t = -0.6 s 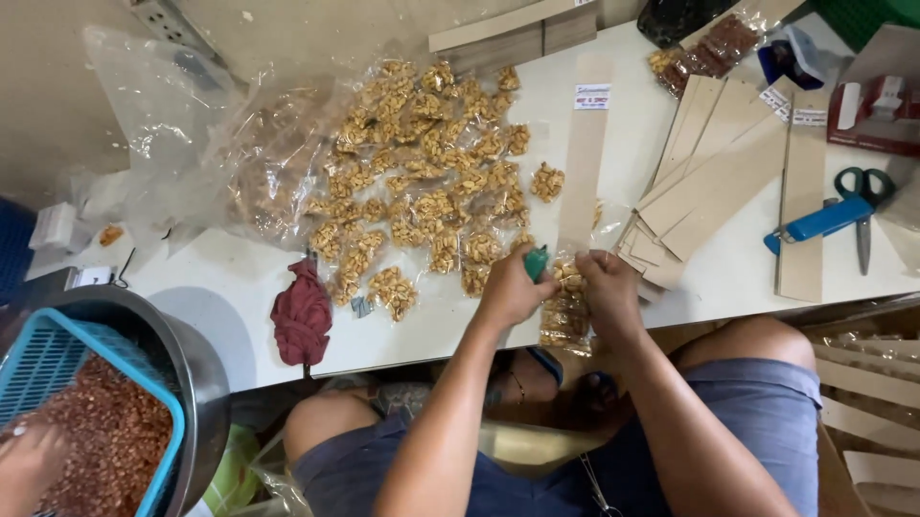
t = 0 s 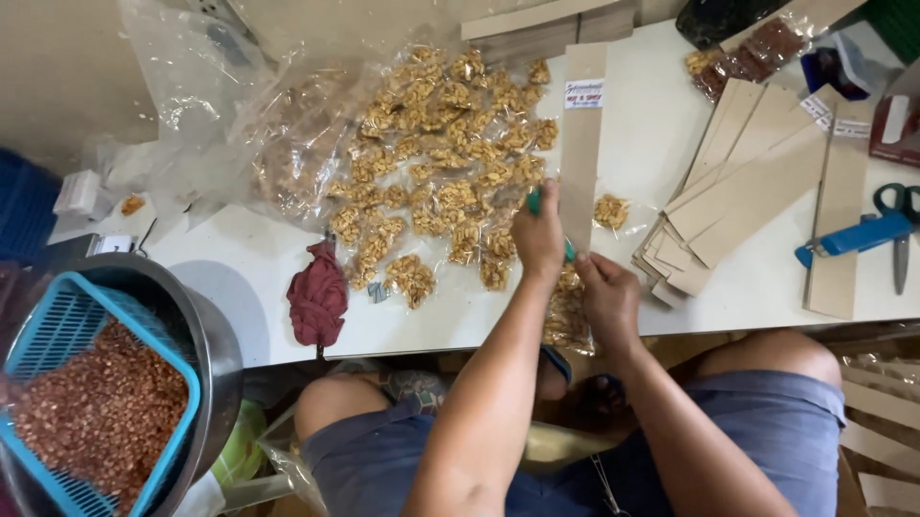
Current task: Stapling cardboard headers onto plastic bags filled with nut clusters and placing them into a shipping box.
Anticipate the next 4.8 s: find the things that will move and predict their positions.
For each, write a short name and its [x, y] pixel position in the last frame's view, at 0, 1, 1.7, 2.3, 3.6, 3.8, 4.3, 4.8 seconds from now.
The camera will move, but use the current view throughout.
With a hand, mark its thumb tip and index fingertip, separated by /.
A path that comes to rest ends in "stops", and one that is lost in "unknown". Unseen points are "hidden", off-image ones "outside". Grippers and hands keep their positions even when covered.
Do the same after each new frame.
green stapler: [546, 220] [510, 237] [501, 228] [498, 233] [513, 202] [505, 246] [534, 179] [528, 181]
labeled cardboard strip with nut packets: [578, 201] [559, 223] [560, 221] [553, 232] [557, 228] [575, 219] [567, 217] [585, 215]
small clear packet of nuts: hidden hidden hidden hidden hidden hidden [555, 231] [579, 223]
left hand: [556, 183]/[564, 207] [540, 260]/[529, 234] [531, 223]/[521, 230] [512, 245]/[496, 231] [543, 201]/[527, 197] [502, 256]/[499, 234] [554, 206]/[545, 191] [559, 179]/[548, 185]
right hand: [572, 250]/[574, 252] [561, 250]/[561, 245] [564, 245]/[563, 245] [558, 255]/[562, 241] [568, 240]/[569, 237] [582, 217]/[582, 211] [577, 198]/[570, 212] [595, 194]/[591, 203]

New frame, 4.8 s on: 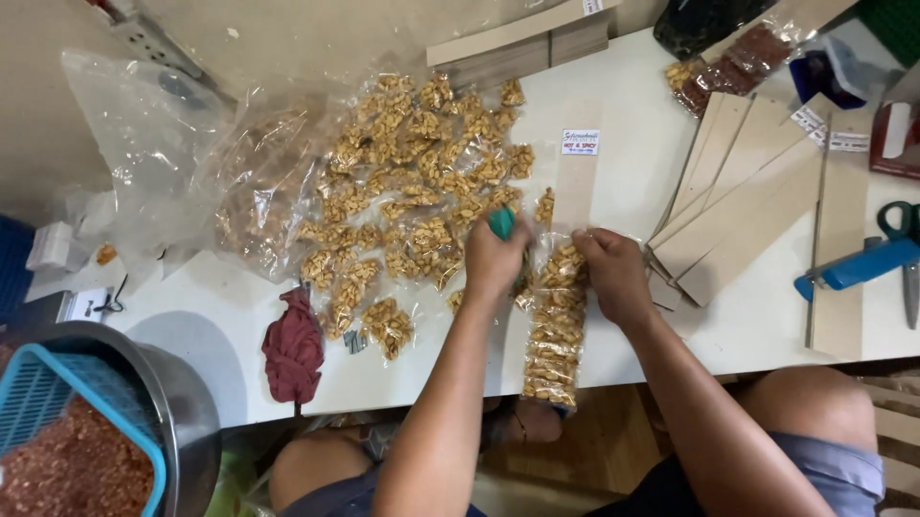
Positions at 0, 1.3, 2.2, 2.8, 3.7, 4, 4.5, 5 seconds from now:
green stapler: [502, 225] [499, 231] [409, 229] [495, 217] [505, 229] [518, 211] [429, 232] [506, 228]
labeled cardboard strip with nut packets: [566, 256] [551, 274] [553, 283] [553, 287] [554, 293] [554, 294] [553, 300] [557, 302]
small clear packet of nuts: hidden hidden [450, 235] [512, 226] [552, 271] [553, 277] [555, 278] hidden
small clear packet of nuts: hidden hidden hidden hidden hidden hidden [464, 241] [554, 259]
left hand: [534, 224]/[524, 228] [524, 245]/[514, 235] [443, 243]/[429, 235] [500, 237]/[493, 210] [533, 235]/[522, 229] [524, 176]/[534, 195] [468, 251]/[448, 239] [540, 235]/[521, 231]
right hand: [574, 234]/[572, 242] [549, 239]/[548, 249] [554, 245]/[553, 240] [557, 222]/[547, 239] [550, 251]/[557, 249] [553, 250]/[552, 248] [565, 229]/[564, 234] [556, 233]/[563, 235]

